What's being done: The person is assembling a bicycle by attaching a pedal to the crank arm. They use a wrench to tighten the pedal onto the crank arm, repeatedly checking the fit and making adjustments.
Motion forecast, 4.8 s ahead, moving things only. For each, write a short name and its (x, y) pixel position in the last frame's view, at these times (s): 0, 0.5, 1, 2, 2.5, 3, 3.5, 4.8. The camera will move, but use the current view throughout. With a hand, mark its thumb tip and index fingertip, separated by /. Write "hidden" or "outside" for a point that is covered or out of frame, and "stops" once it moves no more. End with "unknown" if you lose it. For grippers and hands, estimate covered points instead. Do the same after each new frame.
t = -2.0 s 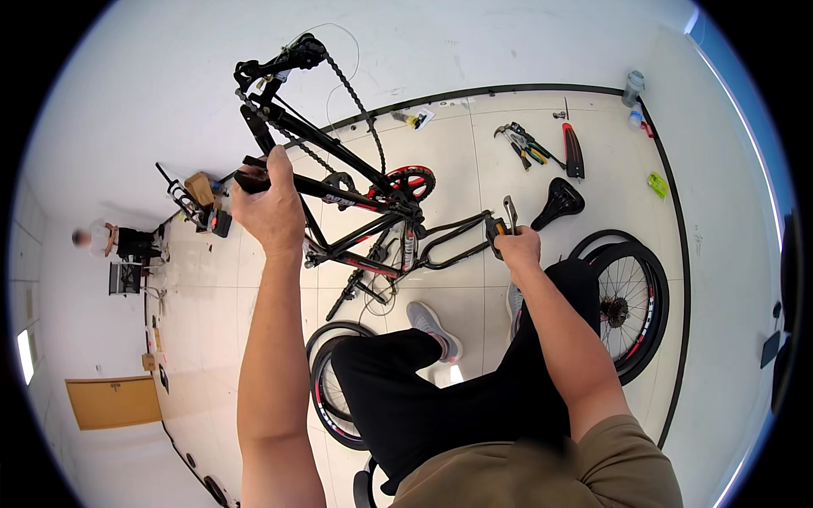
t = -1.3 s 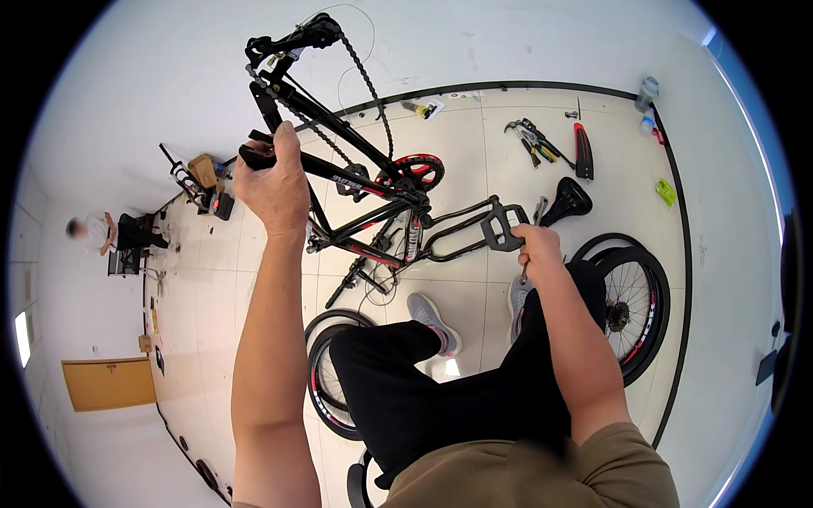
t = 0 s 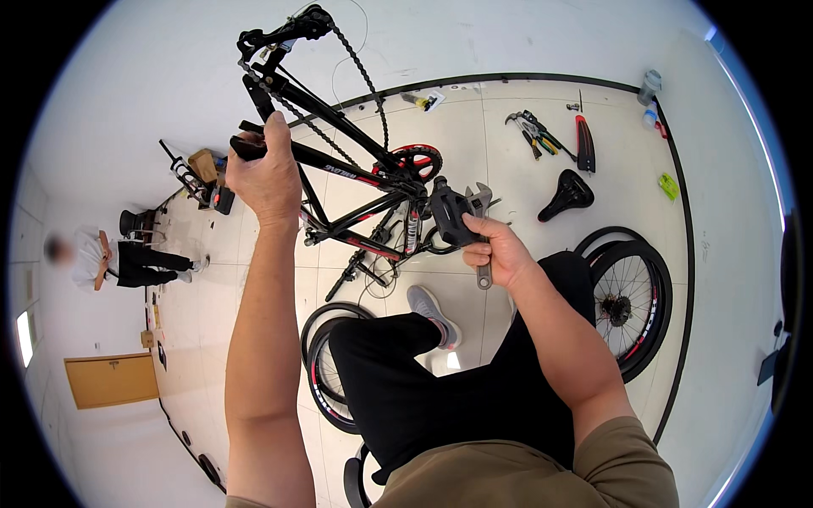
black bicycle pedal: (452, 217) (430, 226) (417, 232) (378, 252) (369, 257) stops
silver adjustable wrench: (481, 237) (461, 244) (450, 246) (419, 258) (414, 268) (400, 295) (414, 280) (407, 295)
right hand: (468, 215)/(465, 222) (444, 223)/(446, 234) (432, 228)/(436, 240) (391, 253)/(401, 256) (393, 254)/(397, 259) (387, 261)/(384, 284) (411, 251)/(399, 280) (384, 295)/(372, 269)

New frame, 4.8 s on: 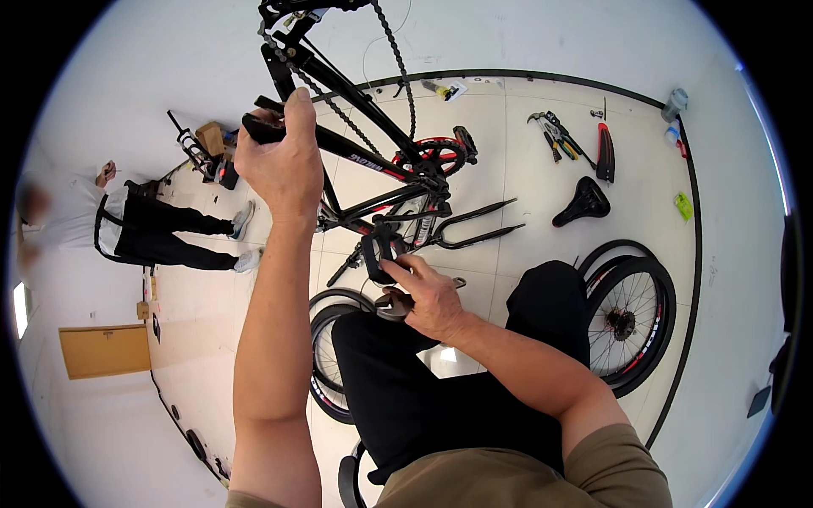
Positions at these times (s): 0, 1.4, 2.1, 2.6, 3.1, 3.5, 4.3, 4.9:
black bicycle pedal: (381, 257) (378, 270) (378, 271) (387, 272) (397, 270) (403, 270) (436, 264) (477, 247)
silver adjustable wrench: (419, 296) (406, 284) (402, 288) hidden hidden hidden hidden (472, 249)
left hand: (302, 91)/(293, 121) (296, 97)/(290, 122) (292, 98)/(289, 120) (285, 102)/(282, 113) (285, 103)/(282, 112) (285, 102)/(283, 114) (290, 98)/(287, 117) (292, 98)/(290, 121)
right hand: (395, 294)/(385, 266) (395, 292)/(381, 276) (376, 294)/(377, 280) (381, 295)/(384, 282) (389, 288)/(393, 280) (398, 287)/(400, 279) (431, 280)/(434, 275) (468, 251)/(469, 249)

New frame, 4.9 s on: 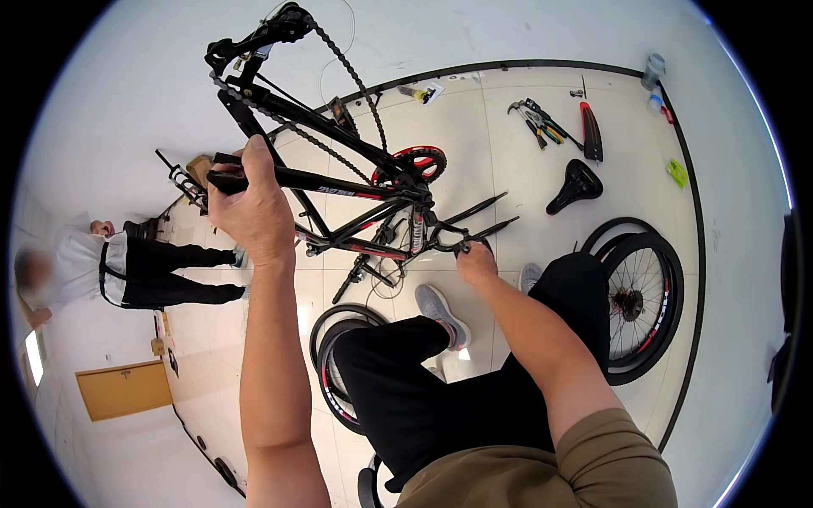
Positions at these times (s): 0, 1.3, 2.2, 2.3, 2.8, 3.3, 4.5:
black and red bicycle frame: (362, 190) (356, 189) (358, 189) (358, 189) (339, 189) (349, 201) (346, 191)
black bicycle pedal: (473, 248) (493, 238) (520, 224) (522, 224) (523, 214) (524, 204) (520, 213)
silver adjustable wrench: (467, 250) (494, 251) (497, 248) (497, 247) (506, 244) (516, 235) (516, 239)
left hand: (254, 139)/(258, 160) (257, 134)/(256, 161) (256, 135)/(259, 153) (256, 135)/(259, 153) (272, 126)/(268, 150) (299, 118)/(289, 141) (298, 120)/(286, 142)
right hand: (464, 253)/(465, 250) (496, 220)/(495, 216) (501, 216)/(500, 211) (502, 216)/(502, 210) (507, 208)/(515, 196) (516, 201)/(524, 186) (505, 222)/(512, 202)

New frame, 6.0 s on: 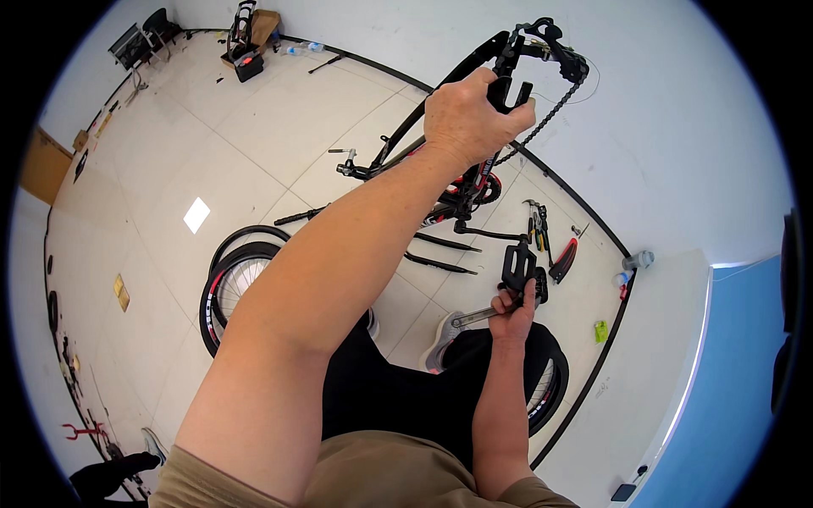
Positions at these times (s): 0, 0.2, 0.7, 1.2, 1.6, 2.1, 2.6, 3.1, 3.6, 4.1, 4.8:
black and red bicycle frame: (478, 180) (479, 181) (478, 179) (478, 179) (479, 178) (492, 170) (490, 180) stops
black bicycle pedal: (518, 265) (515, 263) (508, 255) (501, 250) (483, 243) (469, 244) (447, 240) (423, 235) (404, 234) (398, 234) (390, 234)
silver adjustable wrench: (493, 311) (489, 310) (480, 311) (470, 309) (454, 308) (461, 296) (457, 284) (443, 284) (428, 284) (426, 283) (419, 283)
left hand: (528, 109)/(496, 100) (527, 110)/(495, 99) (527, 107)/(496, 104) (527, 108)/(495, 99) (526, 107)/(494, 98) (515, 101)/(483, 102) (483, 86)/(463, 88) stops
right hand: (535, 281)/(520, 284) (534, 280)/(513, 280) (526, 277)/(498, 276) (519, 273)/(495, 268) (501, 265)/(475, 264) (493, 247)/(478, 256) (457, 246)/(457, 252) (432, 249)/(426, 248) (414, 251)/(406, 229) (410, 251)/(402, 232) (398, 251)/(394, 250)

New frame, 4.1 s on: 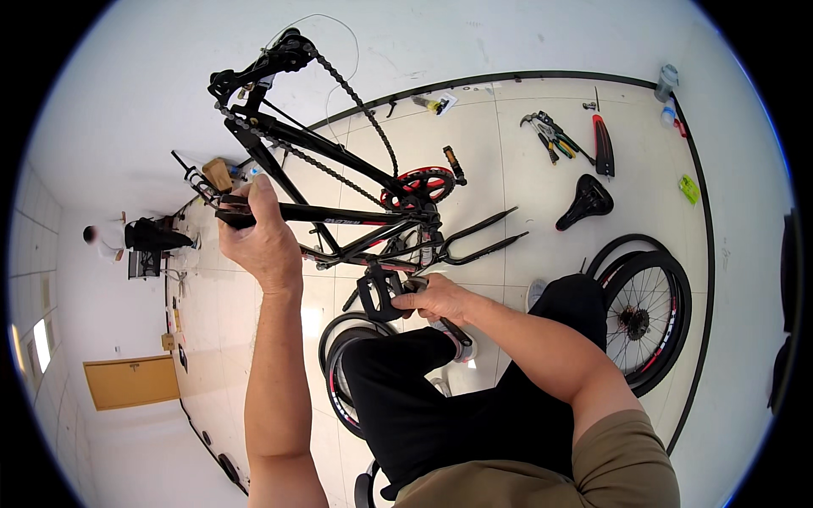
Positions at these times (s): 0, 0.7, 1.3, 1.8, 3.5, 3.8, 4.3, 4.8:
black bicycle pedal: (381, 295) (377, 299) (376, 299) (377, 299) (386, 302) (389, 302) (393, 300) (400, 300)
silver adjustable wrench: (438, 315) (434, 318) (427, 312) (425, 312) (414, 293) (415, 292) (418, 292) hidden
right hand: (395, 306)/(390, 285) (389, 310)/(395, 304) (385, 312)/(397, 308) (387, 311)/(403, 309) (395, 308)/(407, 301) (398, 307)/(412, 299) (402, 308)/(418, 299) (405, 308)/(422, 297)

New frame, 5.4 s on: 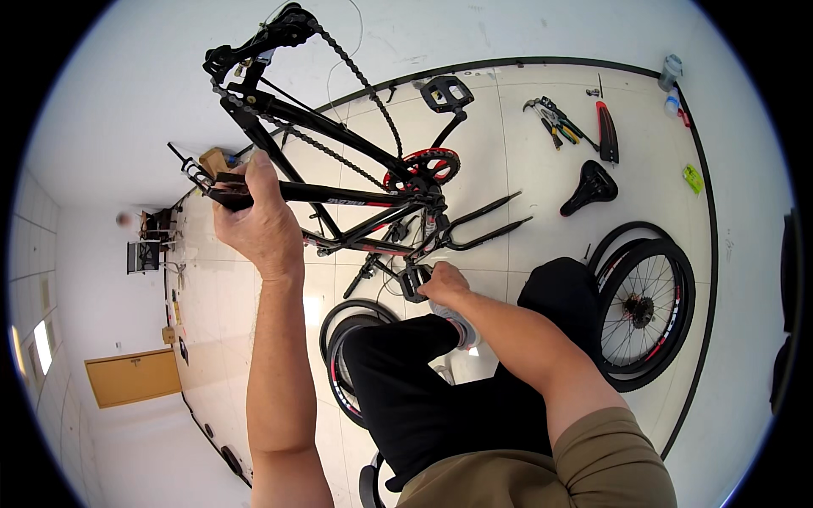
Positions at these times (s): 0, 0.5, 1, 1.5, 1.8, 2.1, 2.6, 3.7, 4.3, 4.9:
black bicycle pedal: (415, 282) (431, 277) (450, 272) (465, 265) (473, 262) (486, 255) (497, 248) (535, 224) (541, 218) (541, 212)
silver adjustable wrench: hidden hidden hidden hidden hidden (514, 278) (520, 277) (540, 269) stops
left hand: (258, 154)/(259, 167) (261, 154)/(263, 168) (263, 154)/(263, 167) (264, 151)/(265, 166) (264, 146)/(267, 165) (264, 143)/(269, 161) (264, 141)/(266, 162) (291, 129)/(285, 148) (304, 123)/(295, 146) (301, 124)/(294, 150)
right hand: (422, 291)/(435, 278) (441, 283)/(450, 273) (459, 276)/(468, 267) (480, 267)/(483, 262) (488, 262)/(492, 257) (500, 256)/(504, 251) (507, 249)/(513, 249) (545, 219)/(549, 231) (553, 213)/(553, 229) (557, 210)/(557, 217)

